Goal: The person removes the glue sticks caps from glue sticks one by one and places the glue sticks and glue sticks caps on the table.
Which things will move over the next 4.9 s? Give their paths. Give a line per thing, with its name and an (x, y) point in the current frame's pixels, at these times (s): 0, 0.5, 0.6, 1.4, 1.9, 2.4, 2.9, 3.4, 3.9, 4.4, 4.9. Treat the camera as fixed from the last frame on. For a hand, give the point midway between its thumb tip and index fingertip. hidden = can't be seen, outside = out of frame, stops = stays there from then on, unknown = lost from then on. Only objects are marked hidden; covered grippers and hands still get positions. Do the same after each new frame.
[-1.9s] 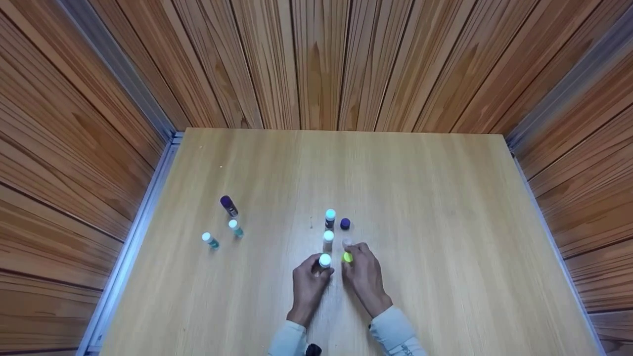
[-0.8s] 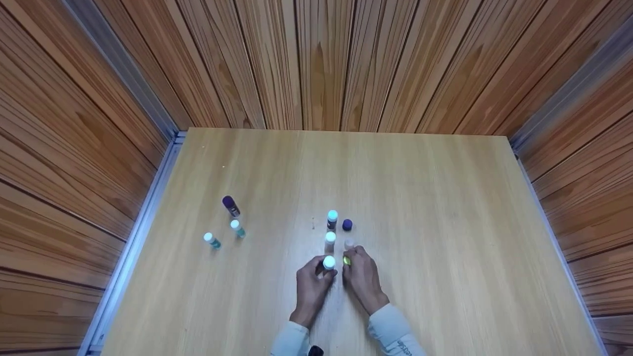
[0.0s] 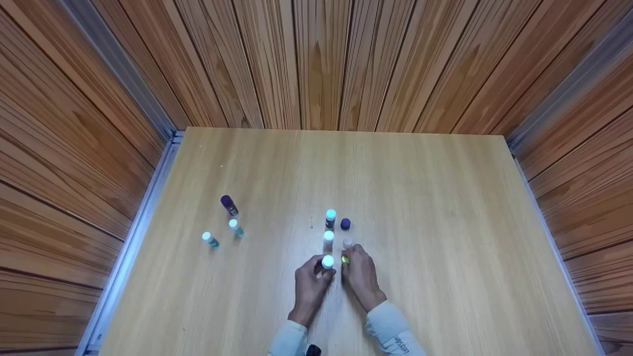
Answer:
small blue glue stick: (237, 230) (237, 230) (237, 230) (237, 230) (237, 230) (237, 230) (237, 230) (237, 230) (237, 230) (239, 235) (249, 237)
small white cap: (233, 223) (233, 223) (233, 223) (233, 223) (233, 223) (233, 223) (233, 223) (233, 223) (234, 223) (238, 228) (250, 230)
left hand: (337, 264) (337, 263) (336, 263) (302, 260) (280, 256) (257, 247) (242, 236) (243, 226) (244, 223) (248, 229) (260, 232)

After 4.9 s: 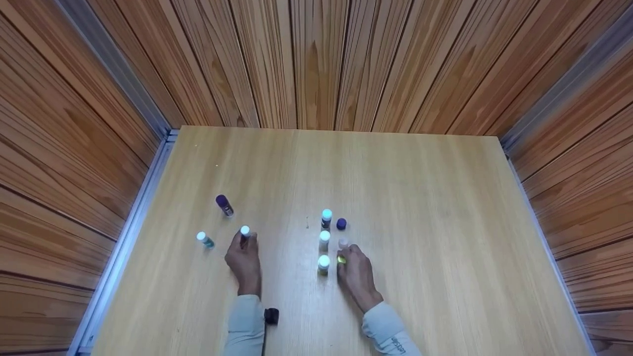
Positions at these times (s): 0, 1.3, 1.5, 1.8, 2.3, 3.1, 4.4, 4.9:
small blue glue stick: (244, 237) (281, 262) (287, 265) (288, 272) (299, 276) (305, 281) (317, 293) (318, 295)
small white cap: (245, 230) (286, 257) (292, 261) (294, 269) (306, 275) (315, 281) (325, 293) (327, 293)
left hand: (256, 232) (292, 258) (298, 262) (301, 269) (310, 273) (314, 278) (328, 293) (329, 292)
right hand: (345, 257) (344, 257) (344, 257) (343, 257) (343, 258) (350, 263) (331, 290) (330, 292)

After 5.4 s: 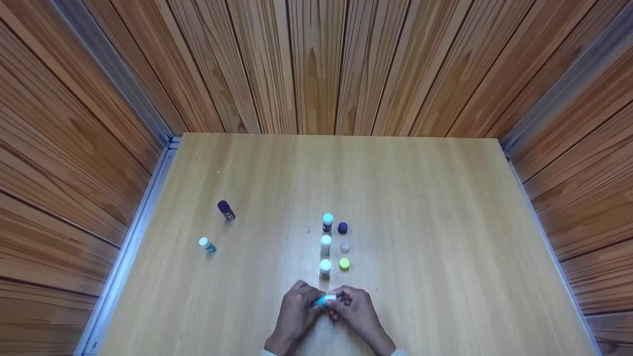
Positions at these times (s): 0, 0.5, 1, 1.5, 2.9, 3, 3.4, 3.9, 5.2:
small blue glue stick: (321, 301) (320, 300) (321, 303) (319, 307) (319, 307) (318, 309) (313, 313) (304, 291) (303, 269)
small white cap: (330, 299) (329, 299) (331, 300) (330, 306) (329, 307) (328, 309) (326, 315) (347, 293) (362, 273)
left hand: (331, 298) (329, 298) (332, 302) (333, 307) (332, 308) (331, 309) (323, 312) (314, 291) (311, 268)
right hand: (331, 299) (330, 299) (330, 300) (330, 305) (328, 307) (327, 308) (327, 311) (347, 292) (367, 272)

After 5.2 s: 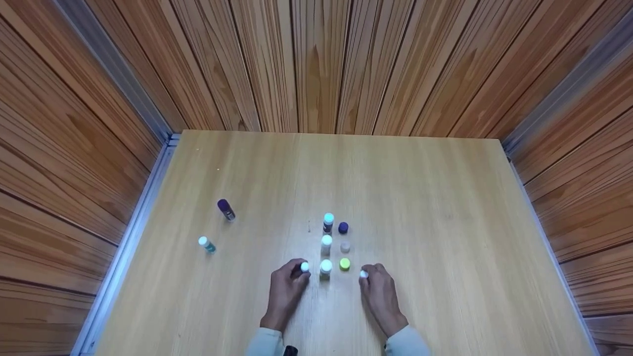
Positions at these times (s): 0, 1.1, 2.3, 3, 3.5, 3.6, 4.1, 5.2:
left hand: (312, 268) (314, 263) (272, 266) (227, 263) (207, 253) (207, 252) (212, 243) (226, 248)

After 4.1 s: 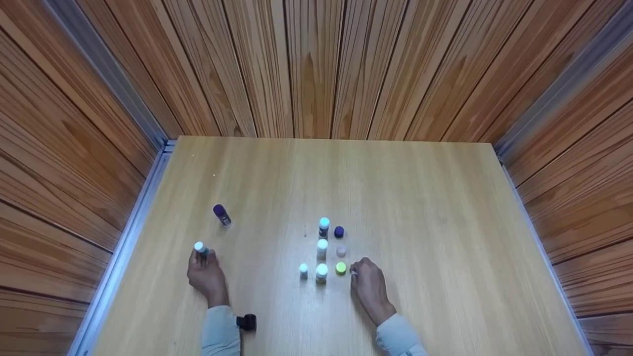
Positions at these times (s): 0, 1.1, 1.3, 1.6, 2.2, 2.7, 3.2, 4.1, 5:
small blue glue stick: (204, 253) (212, 256) (223, 256) (241, 257) (263, 255) (274, 247) (290, 240) (309, 235) (309, 237)
small white cap: (199, 246) (204, 253) (217, 252) (240, 249) (269, 249) (283, 242) (300, 239) (321, 236) (324, 238)
left hand: (207, 249) (222, 254) (233, 254) (251, 254) (274, 253) (285, 246) (297, 240) (315, 234) (314, 237)
right hand: (359, 271) (358, 272) (357, 272) (357, 272) (358, 269) (357, 258) (350, 246) (333, 231) (329, 238)

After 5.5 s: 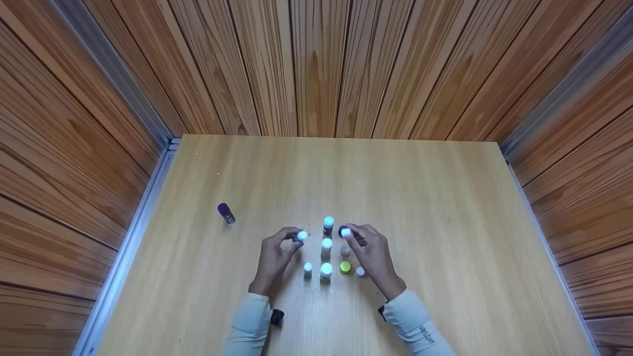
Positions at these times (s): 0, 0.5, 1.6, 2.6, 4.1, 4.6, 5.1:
small white cap: (346, 232) (360, 242) (358, 249) stops
left hand: (307, 237) (304, 242) (308, 248) (308, 249) (250, 229) (236, 221) (229, 217)
right hand: (351, 231) (364, 241) (362, 248) stops

